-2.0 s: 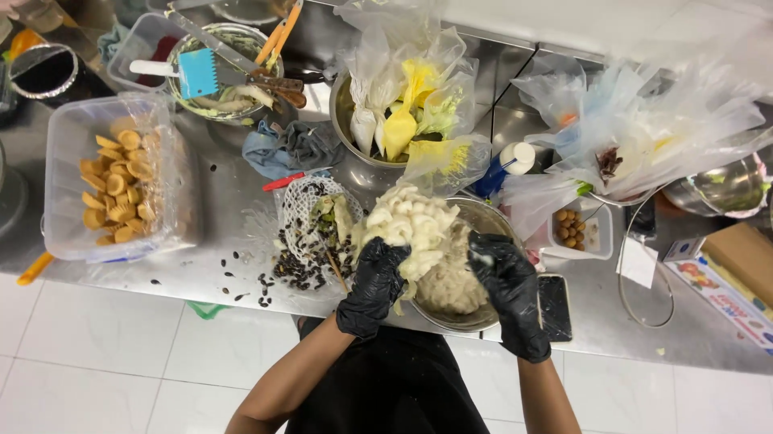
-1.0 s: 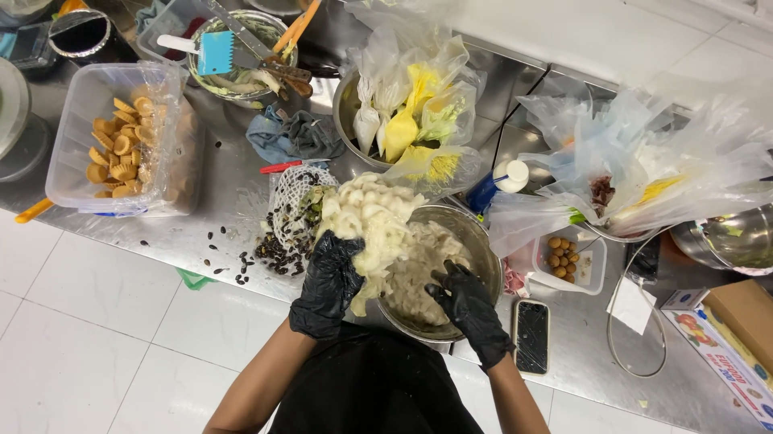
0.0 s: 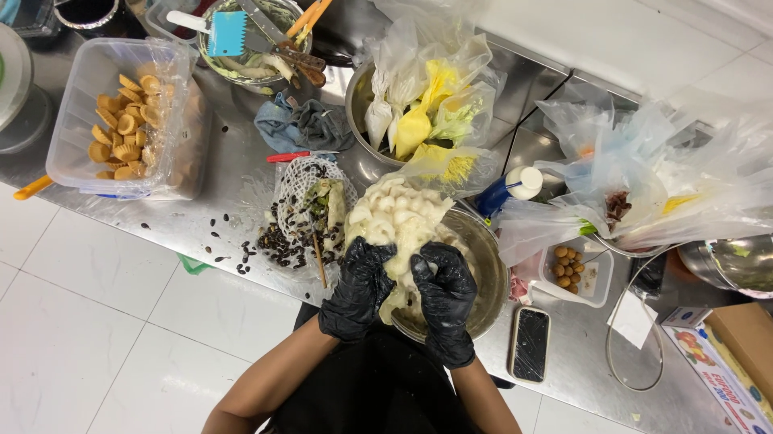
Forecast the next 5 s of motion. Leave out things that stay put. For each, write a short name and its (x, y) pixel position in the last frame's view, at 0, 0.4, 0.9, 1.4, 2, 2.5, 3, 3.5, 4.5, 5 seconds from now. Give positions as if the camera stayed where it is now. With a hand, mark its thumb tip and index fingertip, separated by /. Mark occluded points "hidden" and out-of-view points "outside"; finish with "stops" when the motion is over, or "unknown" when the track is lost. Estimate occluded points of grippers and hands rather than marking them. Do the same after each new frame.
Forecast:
soursop piece with white pulp and green skin: (396, 224) (392, 216) (392, 215) (391, 209) (384, 199) (395, 200) (398, 201) (383, 189) (399, 211) (398, 211)
left hand: (394, 270)/(390, 250) (391, 256)/(388, 237) (370, 244)/(375, 230) (379, 249)/(375, 225) (362, 231)/(372, 223) (393, 258)/(380, 219) (393, 260)/(380, 220) (358, 225)/(365, 210) (379, 243)/(386, 231) (376, 241)/(381, 232)
right hand: (414, 265)/(424, 252) (403, 276)/(413, 252) (404, 279)/(413, 263) (401, 265)/(412, 251) (425, 280)/(426, 263) (399, 273)/(409, 254) (401, 261)/(405, 255) (409, 270)/(412, 257) (403, 272)/(407, 271) (420, 280)/(417, 266)

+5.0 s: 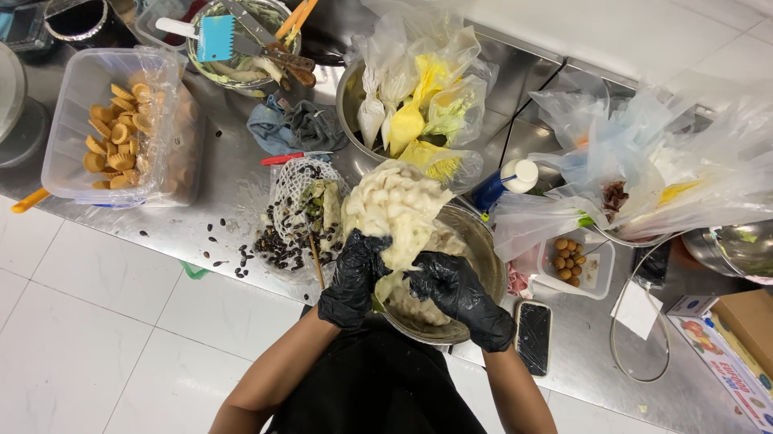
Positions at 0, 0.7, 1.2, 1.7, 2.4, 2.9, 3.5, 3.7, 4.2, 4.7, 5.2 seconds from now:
soursop piece with white pulp and green skin: (394, 212) (377, 198) (385, 196) (382, 196) (369, 186) (316, 181) (300, 210) (293, 217) (282, 230) (280, 230) (266, 236)
left hand: (373, 243)/(379, 233) (350, 227)/(362, 213) (368, 230)/(369, 214) (385, 261)/(365, 225) (343, 222)/(353, 203) (298, 221)/(305, 205) (279, 242)/(286, 227) (274, 254)/(278, 238) (269, 262)/(272, 248) (266, 260)/(269, 244) (255, 263)/(256, 245)
right hand: (416, 281)/(413, 267) (424, 277)/(420, 272) (389, 274)/(394, 264) (392, 269)/(391, 267) (387, 289)/(383, 273) (419, 289)/(414, 268) (406, 306)/(395, 293) (422, 297)/(410, 284) (409, 305)/(399, 291) (399, 319)/(392, 298) (420, 283)/(410, 272)

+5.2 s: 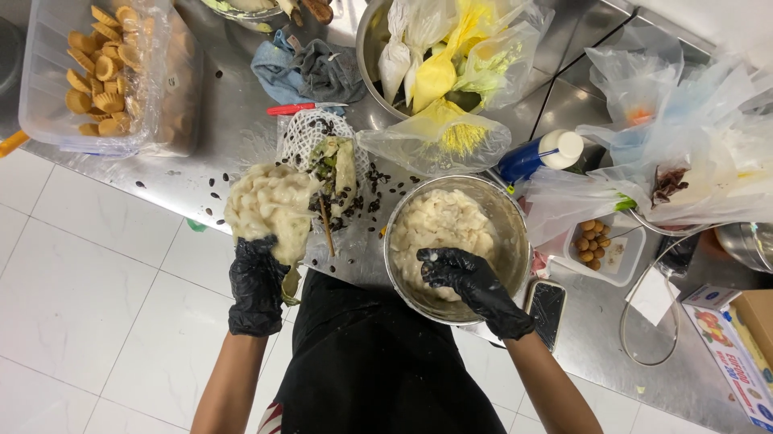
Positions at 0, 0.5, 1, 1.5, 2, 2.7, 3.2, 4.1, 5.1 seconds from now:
soursop piece with white pulp and green skin: (272, 209) (274, 220) (351, 232) (387, 240) (407, 245) (404, 237) (409, 246) (404, 240) (406, 253)
left hand: (260, 239)/(260, 217) (256, 254)/(262, 244) (361, 253)/(356, 235) (396, 257)/(399, 244) (402, 247)/(407, 248) (411, 247)/(405, 239) (395, 250)/(398, 224) (412, 257)/(407, 243) (417, 286)/(428, 267)
right hand: (436, 271)/(426, 257) (372, 202)/(370, 185) (362, 268)/(376, 205) (408, 259)/(416, 234) (440, 239)/(442, 227) (429, 263)/(436, 246) (458, 271)/(459, 249) (452, 296)/(437, 272) (429, 281)/(427, 234)

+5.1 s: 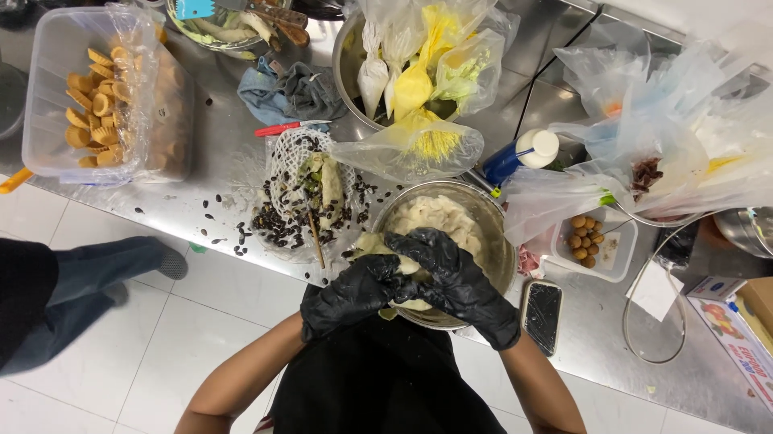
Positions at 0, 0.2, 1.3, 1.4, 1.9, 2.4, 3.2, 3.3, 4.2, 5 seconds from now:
soursop piece with white pulp and green skin: (389, 260) (406, 287) (407, 275) (408, 276) (408, 268) (400, 255) (394, 257) (393, 250) (398, 252) (397, 241)
left hand: (401, 293)/(412, 273) (409, 300)/(412, 294) (414, 296)/(421, 283) (415, 299)/(418, 286) (393, 305)/(416, 291) (410, 296)/(396, 298) (378, 293)/(392, 283) (382, 287)/(393, 278) (385, 268)/(384, 266) (379, 255)/(388, 250)
right hand: (411, 287)/(406, 241) (417, 294)/(405, 258) (411, 267)/(412, 248) (412, 267)/(411, 250) (450, 239)/(449, 228) (413, 270)/(424, 232) (444, 247)/(442, 225) (419, 264)/(427, 221) (427, 278)/(430, 245) (409, 291)/(421, 250)

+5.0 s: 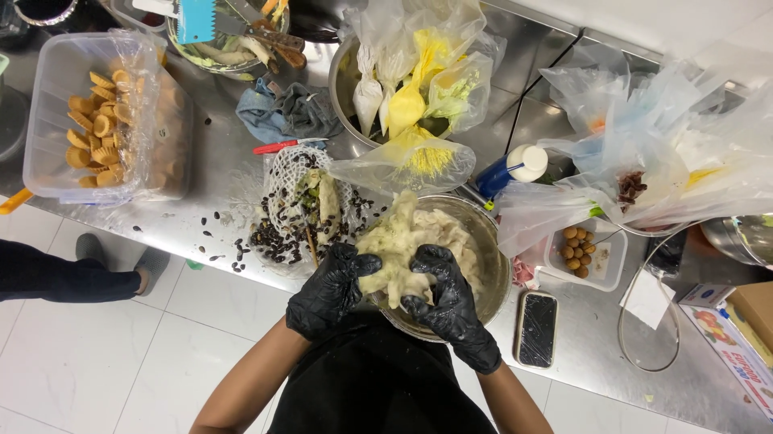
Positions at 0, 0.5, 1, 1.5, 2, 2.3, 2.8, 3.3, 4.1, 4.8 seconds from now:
soursop piece with white pulp and green skin: (393, 251) (394, 250) (375, 238) (385, 247) (384, 250) (373, 243) (375, 245) (353, 244) (376, 266) (368, 263)
left hand: (376, 264)/(385, 260) (376, 258)/(383, 259) (343, 250)/(346, 244) (365, 253)/(373, 251) (355, 251)/(374, 241) (332, 242)/(355, 228) (341, 257)/(361, 243) (310, 245)/(345, 230) (345, 266)/(366, 247) (333, 269)/(346, 243)
right hand: (406, 300)/(416, 259) (400, 282)/(414, 261) (427, 274)/(436, 251) (401, 296)/(407, 268) (405, 298)/(412, 289) (425, 299)/(434, 288) (400, 301)/(409, 270) (407, 307)/(411, 287) (407, 293)/(406, 270) (428, 284)/(425, 269)

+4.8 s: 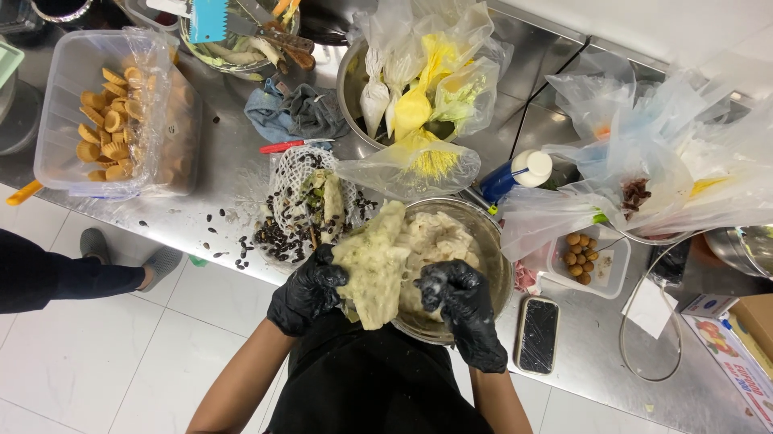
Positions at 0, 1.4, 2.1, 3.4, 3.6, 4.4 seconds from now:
soursop piece with white pulp and green skin: (372, 265) (355, 281) (365, 252) (310, 219) (311, 205) (310, 206)
left hand: (338, 270)/(351, 244) (309, 264)/(348, 247) (315, 240)/(344, 218) (289, 260)/(294, 253) (297, 222)/(279, 209) (419, 286)/(424, 255)
right hand: (432, 288)/(430, 273) (416, 276)/(411, 248) (435, 249)/(419, 238) (451, 272)/(445, 250) (457, 278)/(455, 255) (421, 280)/(439, 245)

